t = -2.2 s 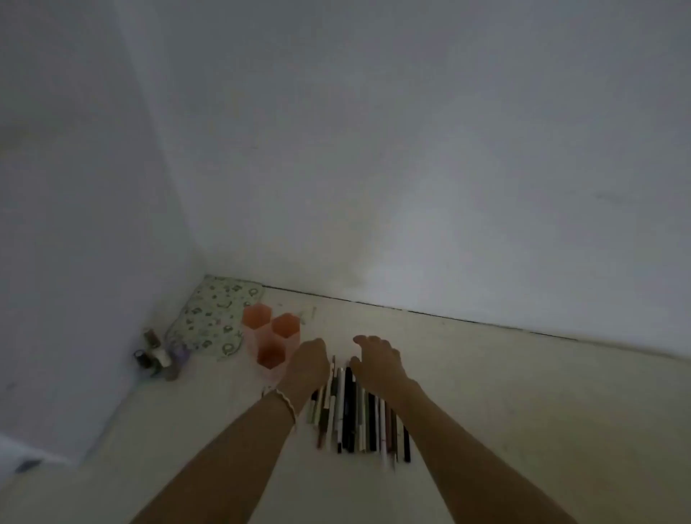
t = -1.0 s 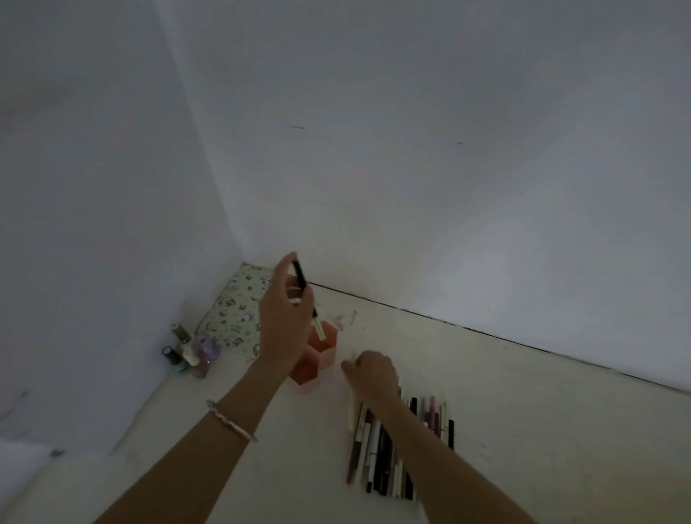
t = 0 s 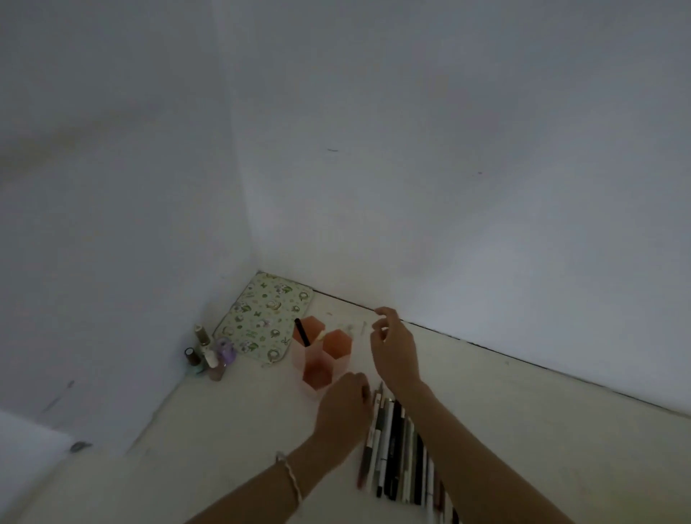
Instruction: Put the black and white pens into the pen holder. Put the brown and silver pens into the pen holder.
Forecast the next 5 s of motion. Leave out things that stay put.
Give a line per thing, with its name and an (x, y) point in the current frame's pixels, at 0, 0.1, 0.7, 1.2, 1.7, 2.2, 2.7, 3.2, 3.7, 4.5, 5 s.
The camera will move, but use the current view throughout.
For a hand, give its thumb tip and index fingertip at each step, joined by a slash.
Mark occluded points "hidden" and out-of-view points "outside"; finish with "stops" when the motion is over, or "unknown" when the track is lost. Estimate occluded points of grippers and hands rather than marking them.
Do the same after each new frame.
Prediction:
reddish-brown pen: (366, 448) (366, 448) (369, 409) (367, 384) (355, 342) (336, 333) (318, 324) (301, 316) stops
white pen with olive cap: (371, 432) (371, 432) (371, 432) (371, 432) (362, 429) (371, 317) hidden hidden hidden hidden hidden
thin silver pen: hidden (376, 403) (376, 403) (376, 403) (376, 403) (376, 403) (376, 403) (376, 403) (396, 337) (329, 300) (290, 321)
slim beige pen: hidden hidden hidden hidden hidden (375, 441) (375, 441) (375, 441) (381, 410) (391, 356) (350, 305)
left hand: (361, 392)/(371, 399) (367, 403)/(369, 390) (369, 413)/(362, 404) (372, 380)/(369, 374) (357, 330)/(342, 289) (300, 320)/(303, 307) (302, 312)/(307, 298) (365, 403)/(360, 389) (394, 346)/(386, 312) (324, 286)/(301, 256) (276, 319)/(283, 307)
right hand: (377, 331)/(374, 313) (397, 341)/(392, 324) (394, 357)/(386, 348) (400, 367)/(395, 365) (358, 392)/(365, 399) (383, 303)/(385, 295) (330, 321)/(327, 305) (415, 346)/(408, 337) (393, 379)/(399, 393) (411, 307)/(411, 315) (390, 280)/(392, 274)

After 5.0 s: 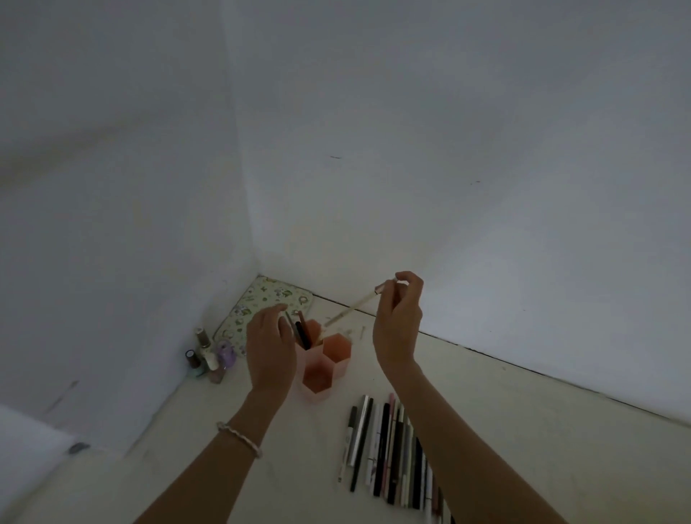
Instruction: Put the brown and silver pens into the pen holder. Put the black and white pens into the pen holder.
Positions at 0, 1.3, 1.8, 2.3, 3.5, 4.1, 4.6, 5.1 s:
white pen with dark cap: (348, 441) (376, 368) (301, 295) (319, 328) hidden hidden hidden hidden
thick silver-white pen: (358, 430) (365, 437) (377, 369) (349, 294) hidden hidden hidden hidden
thin black pen: (361, 445) (361, 445) (361, 445) (361, 445) (377, 420) (379, 351) (319, 299) (315, 321)
white pen: (373, 443) (373, 443) (373, 443) (373, 443) hidden (366, 451) (400, 343) (360, 303)
left hand: (278, 322)/(284, 311) (378, 369)/(375, 336) (302, 291)/(291, 268) (283, 320)/(290, 312) (372, 423)/(363, 408) (379, 335)/(368, 294) (315, 287)/(297, 252) (284, 318)/(293, 310)
right hand: (391, 285)/(393, 279) (380, 396)/(381, 403) (378, 347)/(380, 357) (362, 285)/(365, 278) (425, 370)/(413, 363) (354, 408)/(364, 407) (385, 362)/(406, 313) (351, 302)/(381, 272)

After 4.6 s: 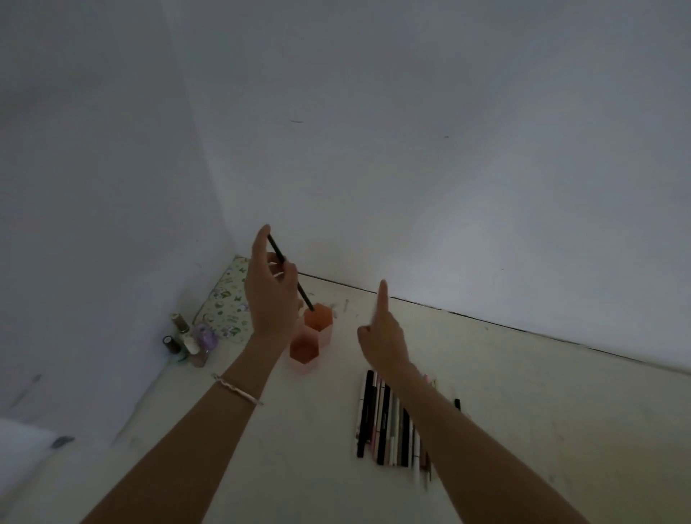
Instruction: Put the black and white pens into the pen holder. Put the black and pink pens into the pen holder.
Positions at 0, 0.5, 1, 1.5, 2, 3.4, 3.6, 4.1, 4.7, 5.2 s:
thin black pen: (290, 272) (291, 295) stops
white pen: (376, 310) (331, 272) (304, 274) hidden hidden hidden hidden hidden hidden hidden
slim white pen: (360, 411) (360, 411) (360, 411) (360, 411) hidden (313, 291) (260, 274) hidden hidden hidden
black pen with pale band: (365, 414) (365, 414) (365, 414) (365, 414) (365, 414) (367, 338) (355, 284) (302, 288) (300, 301) (300, 301)
dark pen with silver end: hidden hidden hidden (374, 412) (374, 412) (374, 412) (374, 412) (374, 412) (374, 412) (382, 393)
left hand: (287, 261)/(265, 226) (260, 296)/(269, 287) (268, 288)/(276, 276) (341, 321)/(348, 312) (367, 389)/(353, 375) (308, 274)/(297, 248) (264, 271)/(250, 248) (249, 293)/(254, 275) (364, 356)/(365, 347) (378, 391)/(368, 375)
right hand: (367, 331)/(385, 281) (327, 274)/(354, 241) (303, 277)/(305, 257) (361, 296)/(353, 284) (413, 330)/(404, 324) (368, 312)/(371, 297) (365, 263)/(369, 248) (315, 276)/(317, 262) (393, 311)/(382, 297) (427, 340)/(414, 335)

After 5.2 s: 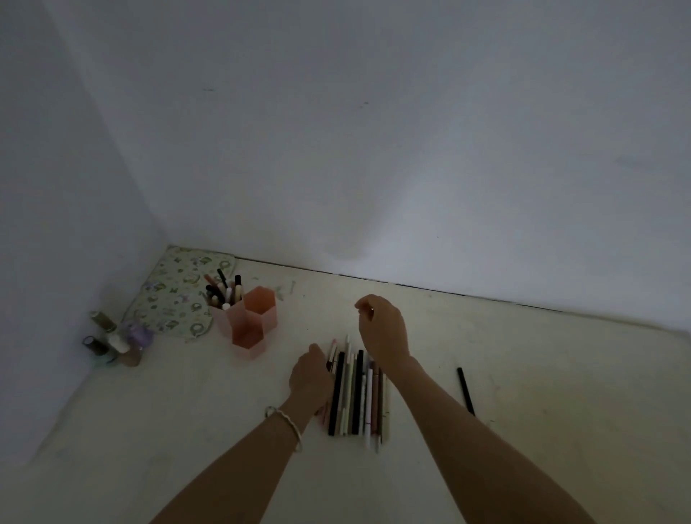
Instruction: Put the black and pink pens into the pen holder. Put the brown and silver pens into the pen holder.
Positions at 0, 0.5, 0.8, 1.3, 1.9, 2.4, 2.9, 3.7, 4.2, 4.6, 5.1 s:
dark pen with silver end: (328, 367) (307, 302) (275, 276) hidden hidden hidden hidden hidden hidden hidden hidden
pink and white pen: (328, 394) (320, 392) (322, 357) (286, 258) (243, 272) (214, 281) (214, 281) (214, 281) hidden hidden hidden
beige and gold pen: hidden (328, 396) (328, 396) (328, 396) (328, 396) (328, 396) (321, 367) (311, 316) (205, 244) hidden hidden
silver pen with clear cap: hidden hidden hidden (350, 391) (350, 391) (350, 391) (350, 391) (337, 329) (328, 282) (258, 251) hidden
left hand: (327, 366)/(318, 353) (309, 299)/(296, 259) (271, 259)/(261, 233) (212, 274)/(208, 259) (178, 263)/(177, 238) (327, 359)/(324, 348) (334, 378)/(330, 372) (310, 309)/(293, 270) (209, 239)/(174, 206) (189, 270)/(178, 250) (208, 267)/(209, 244)
right hand: (369, 311)/(357, 307) (323, 334)/(334, 340) (316, 313)/(321, 323) (307, 226)/(305, 215) (234, 280)/(230, 273) (353, 292)/(341, 280) (372, 315)/(360, 313) (341, 347)/(352, 360) (338, 254)/(341, 256) (285, 223)/(287, 211) (270, 283)/(258, 267)

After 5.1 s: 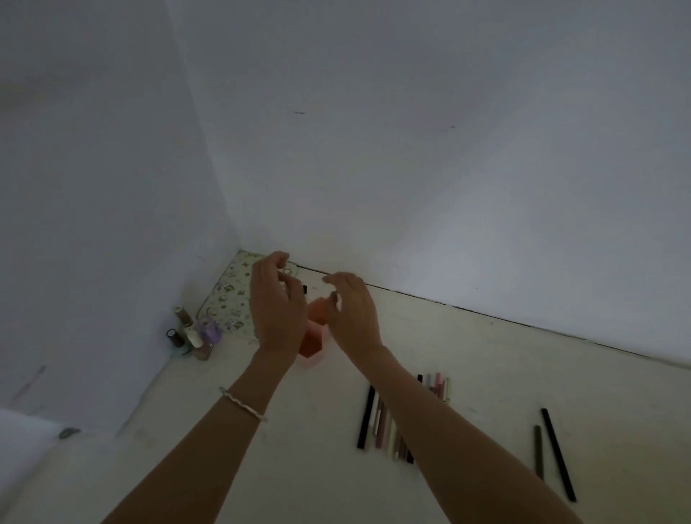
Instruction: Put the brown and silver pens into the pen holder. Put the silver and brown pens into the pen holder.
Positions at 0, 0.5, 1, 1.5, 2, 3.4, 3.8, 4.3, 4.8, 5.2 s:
thick black pen: (366, 415) (372, 411) (380, 336) (339, 281) hidden hidden hidden hidden hidden hidden
white pen with beige cap: (379, 398) (379, 398) (380, 419) (375, 390) (360, 279) hidden hidden hidden hidden hidden
thin silver pen with clear tip: (378, 416) (378, 416) (378, 416) (378, 416) (378, 416) (378, 416) (403, 366) (369, 293) (344, 296) (327, 297)
rose-brown pen: (382, 423) (382, 423) (382, 423) (382, 423) (382, 423) (382, 423) (382, 423) (390, 415) (385, 307) (348, 282)
left hand: (284, 277)/(286, 255) (380, 376)/(371, 372) (374, 318)/(365, 288) (326, 268)/(313, 240) (275, 282)/(275, 279) (397, 370)/(388, 370) (394, 370)/(388, 367) (362, 284)/(358, 245) (322, 283)/(326, 259) (312, 243)/(322, 218)
right hand: (335, 296)/(325, 280) (427, 317)/(415, 310) (401, 348)/(408, 362) (384, 336)/(389, 348) (380, 252)/(378, 241) (447, 326)/(435, 310) (440, 334)/(427, 329) (388, 371)/(397, 379) (391, 283)/(392, 287) (363, 269)/(363, 267)

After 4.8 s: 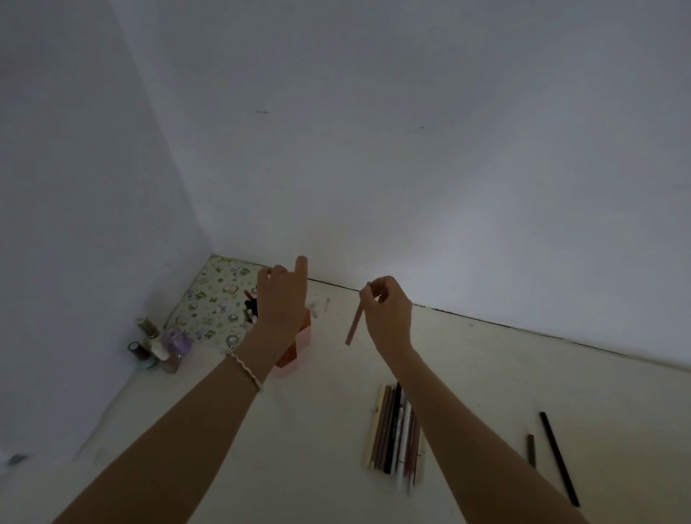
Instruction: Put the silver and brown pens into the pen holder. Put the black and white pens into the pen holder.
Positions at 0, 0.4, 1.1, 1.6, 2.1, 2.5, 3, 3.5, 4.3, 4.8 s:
thin silver pen with clear tip: (313, 305) (298, 305) stops
rose-brown pen: (357, 316) (320, 289) (307, 310) stops
pale yellow pen: (375, 426) (375, 426) (375, 426) (380, 396) (330, 292) (317, 299) (302, 306) (291, 311) hidden hidden
slim brown pen: (381, 427) (381, 427) (381, 427) (381, 427) (373, 418) (353, 313) hidden hidden hidden hidden
grey-brown pen: (385, 429) (385, 429) (385, 429) (385, 429) (385, 429) (385, 429) (385, 429) (356, 367) (309, 271) (293, 307)
tan pen: hidden hidden hidden hidden hidden (380, 429) (380, 429) (380, 429) (364, 394) (320, 295)
left hand: (295, 290)/(299, 265) (282, 249)/(292, 222) (367, 368)/(370, 361) (379, 369)/(371, 355) (332, 285)/(327, 259) (290, 280)/(296, 270) (309, 285)/(311, 271) (371, 389)/(366, 360) (313, 271)/(311, 246) (267, 266)/(276, 240)
right hand: (366, 288)/(367, 292) (337, 274)/(337, 272) (403, 315)/(398, 306) (414, 355)/(408, 358) (369, 375)/(377, 384) (364, 290)/(366, 283) (350, 303)/(350, 283) (428, 342)/(418, 334) (367, 356)/(366, 355) (341, 275)/(341, 269)

